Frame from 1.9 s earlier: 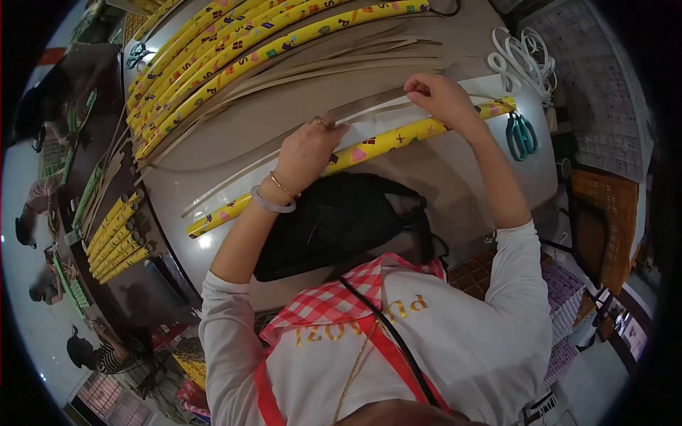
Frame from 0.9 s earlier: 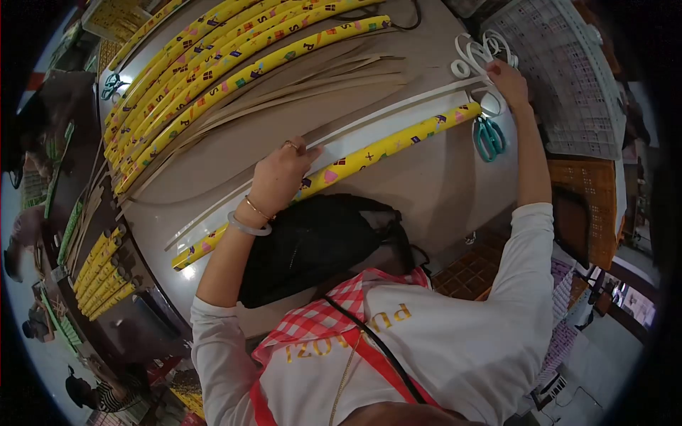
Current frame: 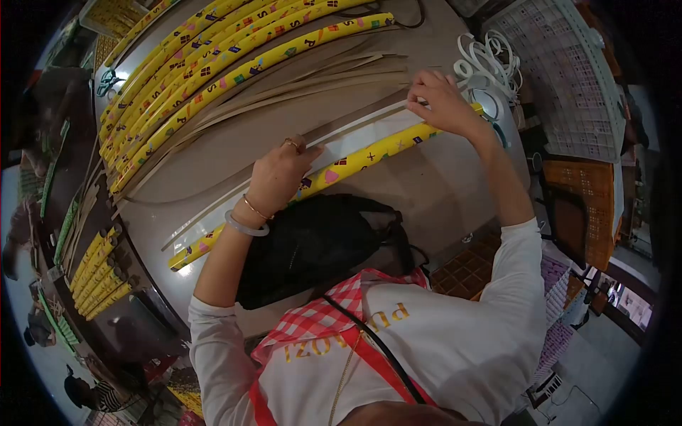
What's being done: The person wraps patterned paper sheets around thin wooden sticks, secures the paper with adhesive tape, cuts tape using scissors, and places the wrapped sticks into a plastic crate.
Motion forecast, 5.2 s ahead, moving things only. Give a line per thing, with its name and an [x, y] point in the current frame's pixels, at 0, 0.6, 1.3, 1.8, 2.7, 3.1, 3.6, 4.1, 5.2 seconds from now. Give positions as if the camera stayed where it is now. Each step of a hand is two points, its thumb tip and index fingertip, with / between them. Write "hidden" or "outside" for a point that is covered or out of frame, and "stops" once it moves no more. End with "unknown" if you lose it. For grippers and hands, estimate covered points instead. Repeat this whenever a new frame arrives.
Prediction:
thin tan strip: [319, 143] [318, 144] [337, 133] [359, 123] [303, 151] [293, 158] [294, 156] [307, 148] [306, 148]
white tape backing strip: hidden hidden hidden hidden [410, 101] [417, 98] [429, 93] [436, 89] [438, 90]
left hand: [306, 168]/[319, 151] [305, 168]/[320, 150] [323, 155]/[335, 139] [342, 142]/[348, 131] [397, 126]/[404, 117] [396, 125]/[406, 116] [394, 128]/[409, 114] [404, 130]/[420, 95] [401, 129]/[419, 99]
right hand: [412, 109]/[418, 104] [415, 103]/[421, 103] [379, 121]/[385, 118] [435, 95]/[444, 98] [421, 98]/[427, 96] [435, 87]/[438, 87] [449, 79]/[451, 79] stops

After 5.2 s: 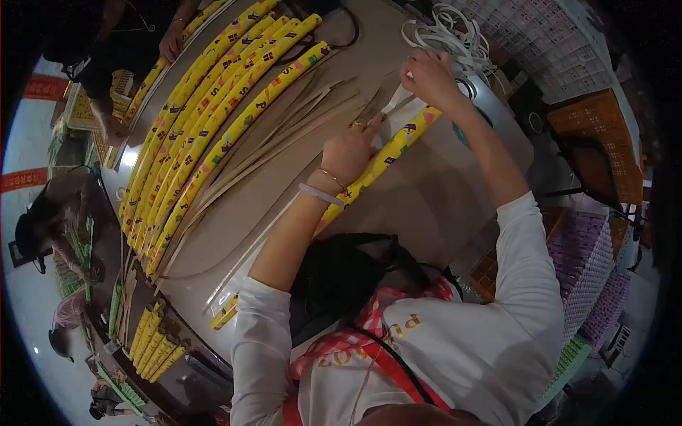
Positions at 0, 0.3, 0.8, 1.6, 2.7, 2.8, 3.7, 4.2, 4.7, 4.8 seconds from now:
thin tan strip: [292, 202] [291, 202] [289, 205] [296, 199] [298, 195] [297, 196] [307, 189] stops
left hand: [373, 153]/[378, 117] [372, 152]/[378, 115] [373, 152]/[376, 118] [376, 153]/[379, 116] [375, 152]/[373, 115] [374, 154]/[369, 119] [369, 153]/[368, 131] [368, 152]/[366, 139] stops
right hand: [407, 76]/[408, 74] [408, 86]/[405, 84] [413, 110]/[405, 104] [417, 106]/[412, 104] [414, 117]/[417, 112] [413, 116]/[416, 112] [391, 124]/[396, 121] [389, 134]/[394, 132] [396, 103]/[407, 104] [400, 102]/[413, 102]

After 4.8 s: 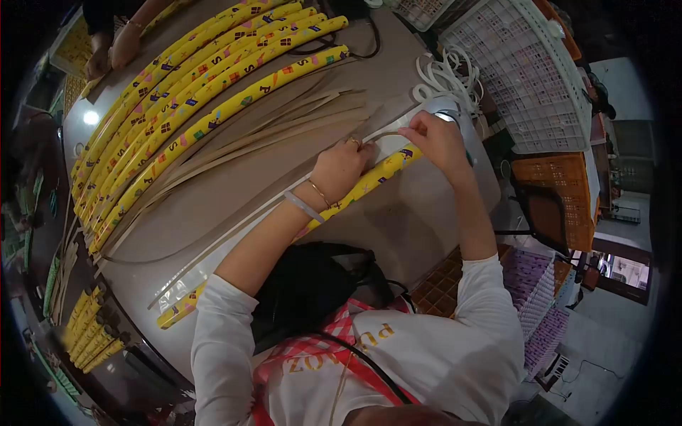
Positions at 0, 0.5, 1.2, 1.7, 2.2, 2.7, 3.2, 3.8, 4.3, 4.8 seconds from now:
thin tan strip: [290, 190] [278, 198] [270, 202] [300, 183] [275, 203] [308, 179] [316, 173] [312, 177] stops
left hand: [364, 165]/[367, 152] [362, 168]/[372, 148] [363, 168]/[372, 148] [366, 162]/[373, 146] [361, 167]/[371, 149] [329, 128]/[332, 122] [378, 139]/[380, 131] [378, 148]/[387, 131] stops
right hand: [406, 127]/[416, 130] [400, 116]/[405, 116] [431, 96]/[430, 99] [434, 107]/[438, 100] [385, 153]/[384, 143] [386, 154]/[384, 143] [395, 148]/[397, 138] [406, 127]/[413, 127] [399, 146]/[403, 143] [409, 123]/[414, 125]

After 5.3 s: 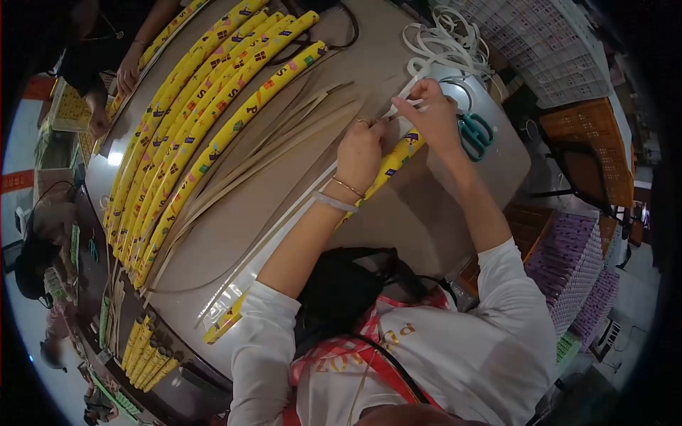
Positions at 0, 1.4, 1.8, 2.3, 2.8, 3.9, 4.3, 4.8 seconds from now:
white tape backing strip: [407, 89] [447, 48] [435, 51] stops
right hand: [400, 100]/[413, 93] [467, 38]/[467, 36] [414, 106]/[410, 96] [411, 107]/[414, 99] [413, 97]/[414, 94] [423, 89]/[424, 89] [428, 85]/[428, 84] [430, 84]/[430, 83]

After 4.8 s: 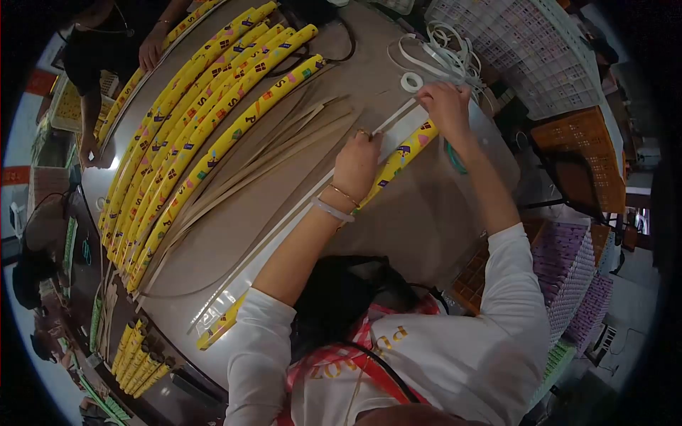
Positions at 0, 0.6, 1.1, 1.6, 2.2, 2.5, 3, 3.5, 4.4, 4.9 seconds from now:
thin tan strip: [314, 190] [313, 190] [312, 193] [305, 195] [258, 219] stops
left hand: [374, 152]/[379, 134] [376, 154]/[379, 136] [375, 150]/[377, 145] [374, 154]/[375, 129] [363, 151]/[375, 138] outside outside outside [455, 351]/[452, 341] [446, 326]/[444, 316]
right hand: [423, 98]/[423, 97] [414, 106]/[417, 106] [385, 125]/[393, 123] [430, 123]/[425, 118] [401, 220]/[397, 212] [391, 203]/[389, 200] [397, 212]/[391, 207] [397, 211]/[392, 207] outside [325, 417]/[312, 414]

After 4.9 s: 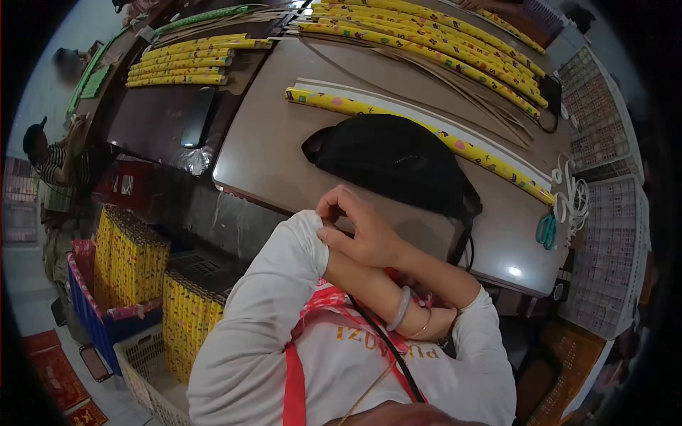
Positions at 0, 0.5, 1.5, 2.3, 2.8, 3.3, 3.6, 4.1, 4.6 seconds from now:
yellow patterned paper tube: [437, 133] [435, 134] [418, 129] [417, 131] [417, 132] [423, 139] [421, 133] stops
left hand: [424, 327]/[430, 318] [375, 137]/[384, 131] [336, 109]/[342, 92] [334, 108]/[336, 95] [333, 110]/[341, 96] [334, 109]/[335, 96] [334, 111]/[339, 94] [334, 113]/[332, 103] [328, 116]/[338, 100]
right hand: [324, 233]/[322, 213] [517, 179]/[519, 166] [499, 173]/[508, 160] [501, 172]/[508, 160] [499, 171]/[506, 160] [500, 177]/[507, 165] [500, 175]/[508, 159] [501, 175]/[507, 162] [502, 177]/[508, 166]

